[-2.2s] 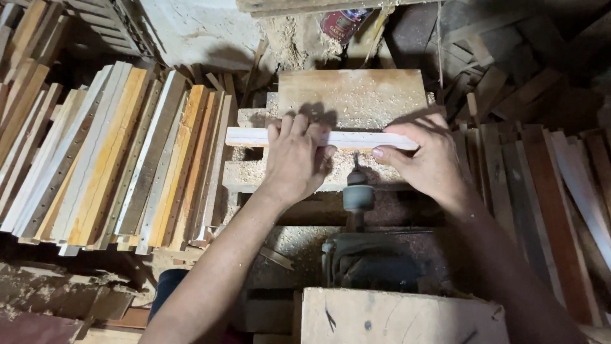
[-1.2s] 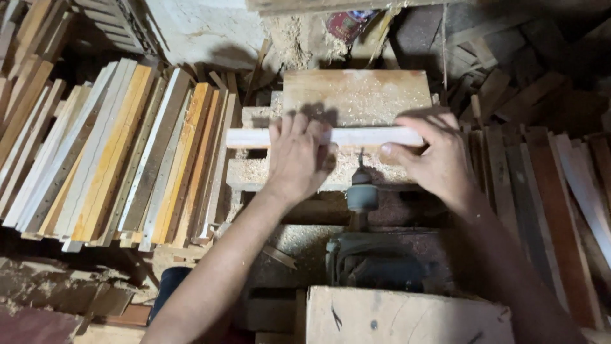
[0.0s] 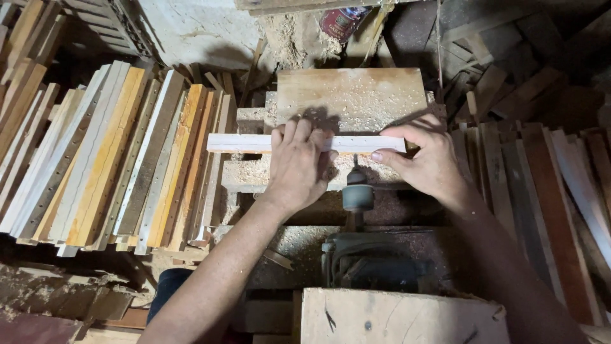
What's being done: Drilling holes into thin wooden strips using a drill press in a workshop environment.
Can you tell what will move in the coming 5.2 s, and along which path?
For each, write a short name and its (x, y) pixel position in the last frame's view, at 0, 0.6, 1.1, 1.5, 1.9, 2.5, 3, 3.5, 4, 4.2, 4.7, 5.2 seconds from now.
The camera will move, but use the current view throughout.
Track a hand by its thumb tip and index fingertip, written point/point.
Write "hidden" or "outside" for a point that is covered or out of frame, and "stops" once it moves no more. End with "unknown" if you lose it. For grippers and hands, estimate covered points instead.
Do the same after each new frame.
white wooden strip with orange edge: (306, 143) (292, 137) (290, 141) (289, 143) (286, 138) (274, 139) (275, 142) (274, 143) (280, 139) (287, 135) (238, 170) (129, 134)
left hand: (331, 160)/(324, 145) (333, 156)/(326, 140) (333, 160)/(325, 142) (331, 162)/(325, 147) (327, 159)/(319, 141) (334, 156)/(324, 143) (331, 159)/(325, 146) (333, 160)/(326, 146) (328, 156)/(322, 137) (289, 162)/(276, 134) (235, 179)/(238, 180) (161, 225)/(115, 204)
right hand: (375, 156)/(384, 135) (371, 154)/(381, 133) (373, 154)/(382, 135) (372, 156)/(381, 135) (374, 148)/(378, 128) (372, 152)/(374, 135) (372, 153)/(372, 136) (371, 155)/(370, 137) (372, 146)/(370, 125) (388, 146)/(397, 112) (333, 152)/(331, 152) (144, 82)/(166, 91)

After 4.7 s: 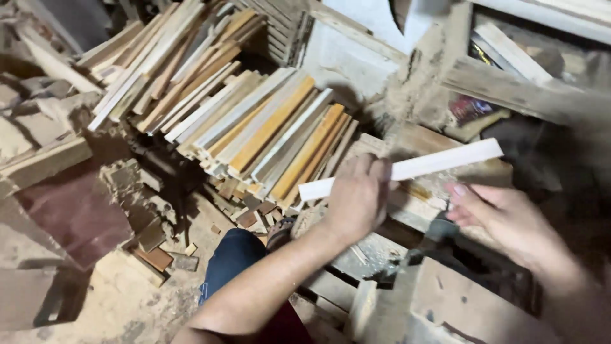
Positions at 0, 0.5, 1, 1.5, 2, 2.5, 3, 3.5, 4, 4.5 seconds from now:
white wooden strip with orange edge: (402, 169) (312, 118) (210, 97) (202, 102) hidden hidden hidden hidden hidden hidden
bunch of yellow and grey wooden strips: (263, 121) (263, 121) (263, 121) (261, 119) (220, 97) (230, 103) (248, 121) stops
left hand: (394, 174)/(389, 176) (295, 185)/(276, 157) (220, 137)/(205, 127) (236, 131)/(232, 122) (210, 115)/(203, 106) (239, 142)/(231, 120) (296, 136)/(286, 108) (427, 196)/(429, 164) (590, 311)/(578, 275) outside
right hand: (458, 188)/(446, 190) (338, 92)/(341, 102) (223, 98)/(222, 81) (255, 105)/(275, 96) (212, 86)/(233, 80) (235, 104)/(253, 92) (291, 133)/(299, 91) (468, 201)/(494, 155) outside outside

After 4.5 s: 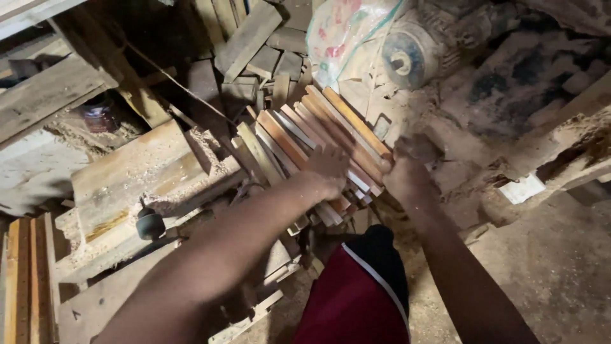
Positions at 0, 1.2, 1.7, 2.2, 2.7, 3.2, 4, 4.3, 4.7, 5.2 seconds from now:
pale wooden strip: (360, 124) (144, 182) (150, 177) (168, 168) (170, 169) (168, 170) (169, 172) (167, 174) (158, 176) (157, 178)
left hand: (346, 177)/(345, 162) (105, 206)/(94, 200) (127, 214)/(120, 204) (143, 204)/(140, 196) (141, 204)/(141, 196) (140, 207)/(139, 199) (144, 209)/(139, 204) (141, 208)/(138, 208) (135, 216)/(130, 210) (134, 219)/(126, 210)
right hand: (383, 164)/(393, 162) (208, 169)/(196, 155) (180, 173)/(163, 163) (169, 183)/(166, 169) (175, 185)/(171, 172) (175, 187)/(171, 173) (168, 190)/(166, 177) (169, 192)/(167, 178) (172, 185)/(170, 168) (171, 186)/(171, 171)

